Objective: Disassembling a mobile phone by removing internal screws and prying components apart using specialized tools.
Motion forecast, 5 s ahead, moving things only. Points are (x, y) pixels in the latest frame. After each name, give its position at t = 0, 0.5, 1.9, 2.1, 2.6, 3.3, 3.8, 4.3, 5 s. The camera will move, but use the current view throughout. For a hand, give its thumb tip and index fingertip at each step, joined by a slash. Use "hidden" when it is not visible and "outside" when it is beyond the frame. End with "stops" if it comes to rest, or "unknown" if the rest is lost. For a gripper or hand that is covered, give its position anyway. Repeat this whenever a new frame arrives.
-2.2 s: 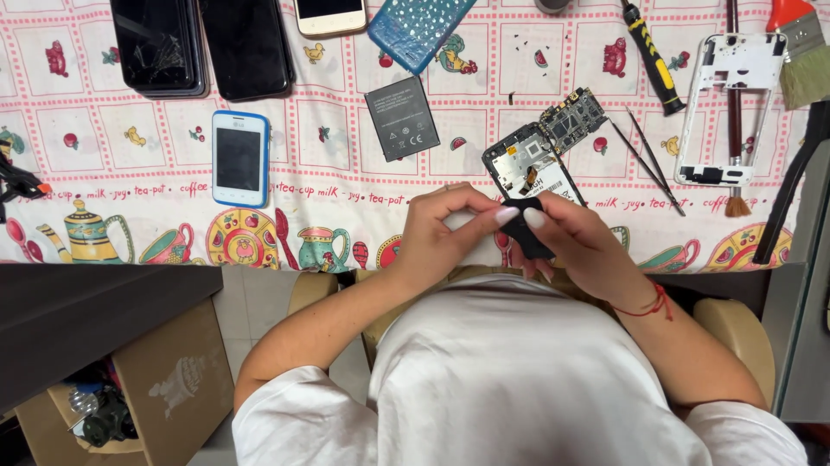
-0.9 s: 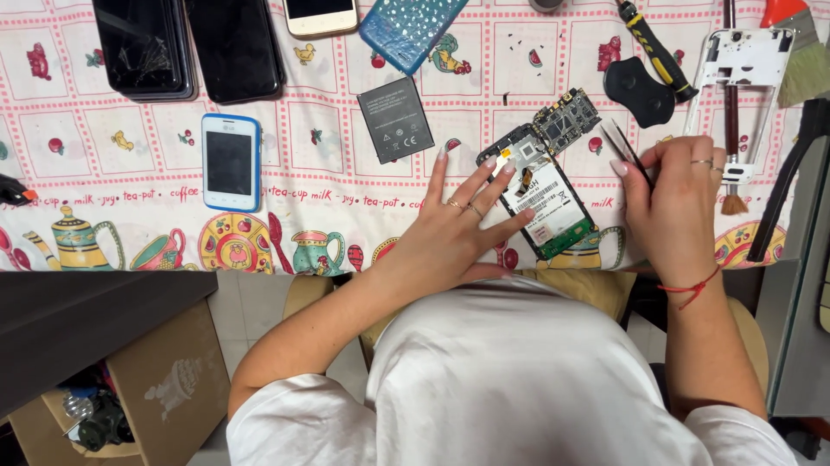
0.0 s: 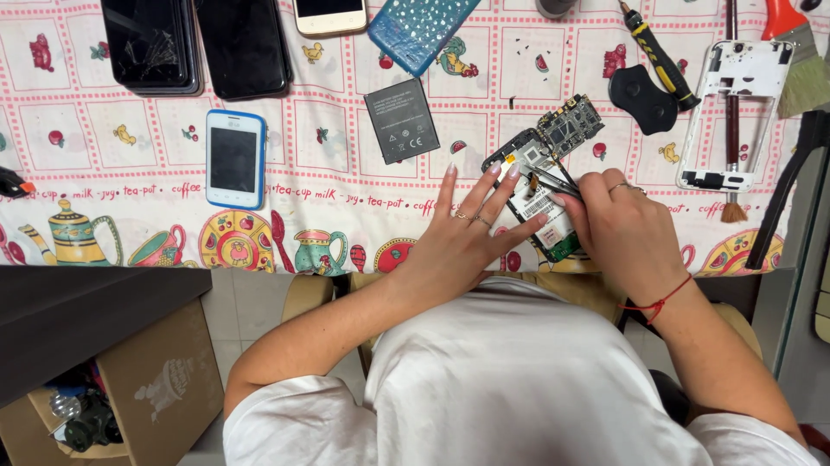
left hand: (488, 244)/(547, 217) (485, 242)/(546, 216) (491, 267)/(542, 218) stops

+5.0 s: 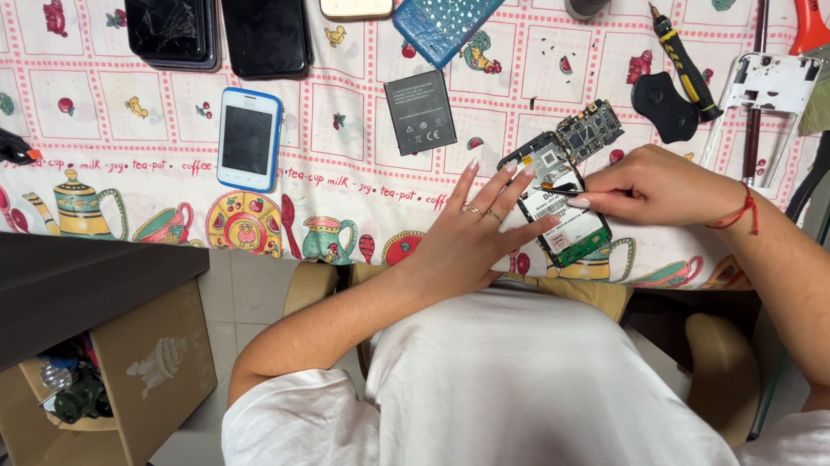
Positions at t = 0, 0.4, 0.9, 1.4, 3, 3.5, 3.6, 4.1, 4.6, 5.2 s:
black tweezers: (567, 192) (566, 192) (567, 195) (569, 204) (648, 198) stops
needle-tip squeeze bottle with black label: (585, 8) (585, 8) (585, 8) (585, 8) (585, 8) (587, 9) (587, 10) (590, 12) (678, 210) (651, 234)
left hand: (499, 270)/(556, 220) (496, 266)/(555, 220) (497, 269)/(558, 220) (498, 267)/(558, 219) (503, 273)/(559, 212) (503, 266)/(560, 213) (501, 266)/(560, 213) (501, 259)/(559, 211) (499, 250)/(557, 212) (502, 259)/(556, 213)
right hand: (580, 209)/(623, 207) (580, 209)/(623, 207) (580, 212)/(612, 214) (578, 225)/(608, 221) (599, 57)/(675, 14) unknown

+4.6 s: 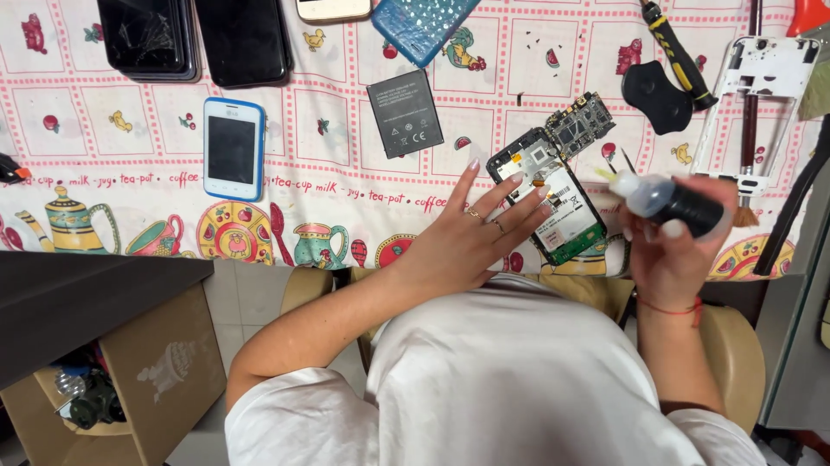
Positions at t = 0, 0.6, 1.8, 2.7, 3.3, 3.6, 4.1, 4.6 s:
black plastic pry tool: (656, 96) (656, 96) (656, 96) (656, 96) (656, 96) (645, 94) (640, 135) (559, 155)
needle-tip squeeze bottle with black label: (672, 205) (646, 229) (634, 231) (665, 151) hidden hidden hidden hidden
left hand: (491, 251)/(547, 211) (495, 260)/(547, 212) (492, 266)/(546, 210) (505, 237)/(551, 216) (531, 235)/(561, 214) (527, 234)/(562, 216) (535, 239)/(561, 214) (534, 237)/(559, 214)
right hand: (672, 226)/(688, 191) (642, 226)/(660, 213) (623, 232)/(648, 217) (648, 180)/(717, 140) (583, 1)/(644, 6) (641, 108)/(680, 80) (614, 139)/(607, 119) (563, 157)/(587, 166)

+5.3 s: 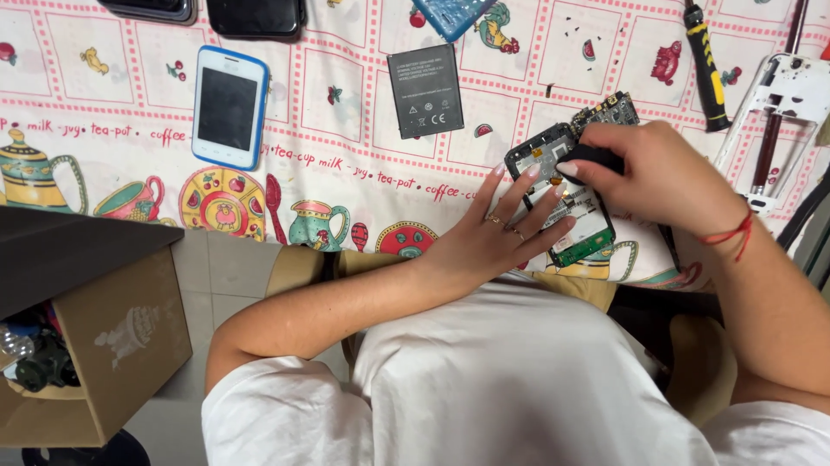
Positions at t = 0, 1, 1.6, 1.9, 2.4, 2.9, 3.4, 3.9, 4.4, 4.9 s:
right hand: (570, 168)/(605, 172) (566, 166)/(598, 173) (565, 169)/(595, 170) (564, 167)/(598, 169) (568, 170)/(581, 170) (565, 172)/(577, 168) (562, 170)/(588, 166) (571, 166)/(590, 162) (574, 162)/(596, 159) (583, 156)/(610, 157)

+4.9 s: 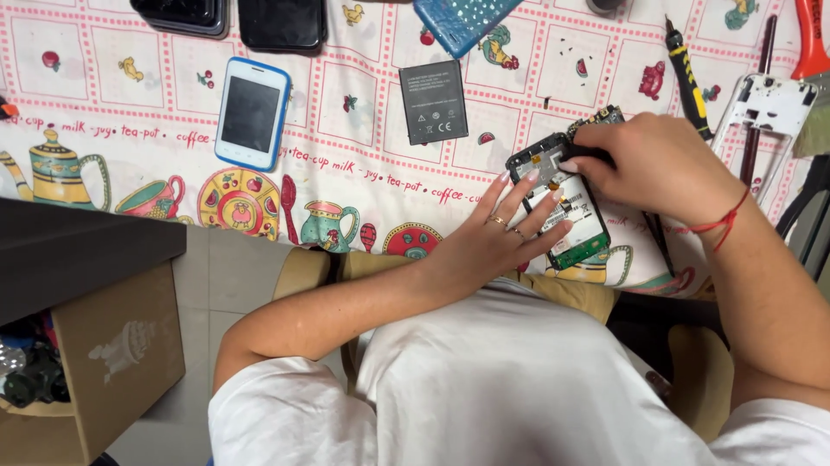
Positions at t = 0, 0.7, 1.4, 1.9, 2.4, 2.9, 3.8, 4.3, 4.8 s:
black plastic pry tool: (587, 154) (575, 176) (589, 166) (574, 167) (567, 169) (571, 167) (619, 173) (618, 197) (628, 254)
left hand: (534, 233)/(570, 224) (534, 233)/(570, 223) (530, 237)/(570, 225) (530, 235)/(568, 224) (530, 233)/(568, 224) (533, 234)/(569, 222) (532, 228)/(576, 232) (533, 233)/(562, 225) (518, 215)/(563, 208)
right hand: (580, 162)/(605, 163) (568, 181)/(590, 182) (575, 171)/(598, 172) (563, 176)/(575, 175) (563, 177)/(580, 176) (558, 175)/(579, 175) (608, 168)/(596, 145) (622, 187)/(613, 173) (635, 245)/(621, 256)

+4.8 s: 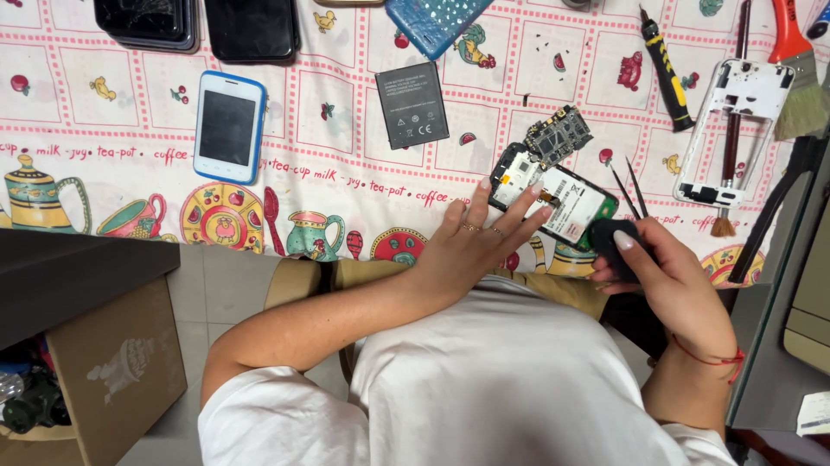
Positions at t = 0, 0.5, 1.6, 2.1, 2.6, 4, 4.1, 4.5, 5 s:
black plastic pry tool: (616, 247) (617, 168) (597, 182) (612, 186) (591, 198) (569, 180) (558, 183) (574, 179) (559, 184)
opened phone with attached circuit board: (554, 198) (576, 173) (564, 149) stops
left hand: (504, 214)/(547, 205) (529, 261)/(552, 244) (519, 254)/(553, 223) (510, 268)/(548, 212) (521, 223)/(502, 187) (521, 233)/(532, 205) stops
right hand: (623, 238)/(610, 250) (625, 154)/(621, 170) (608, 169)/(594, 179) (627, 170)/(617, 181) (576, 192)/(588, 202) (549, 178)/(569, 181) (543, 179)/(565, 184) (557, 175)/(579, 181) (545, 181)/(574, 192)

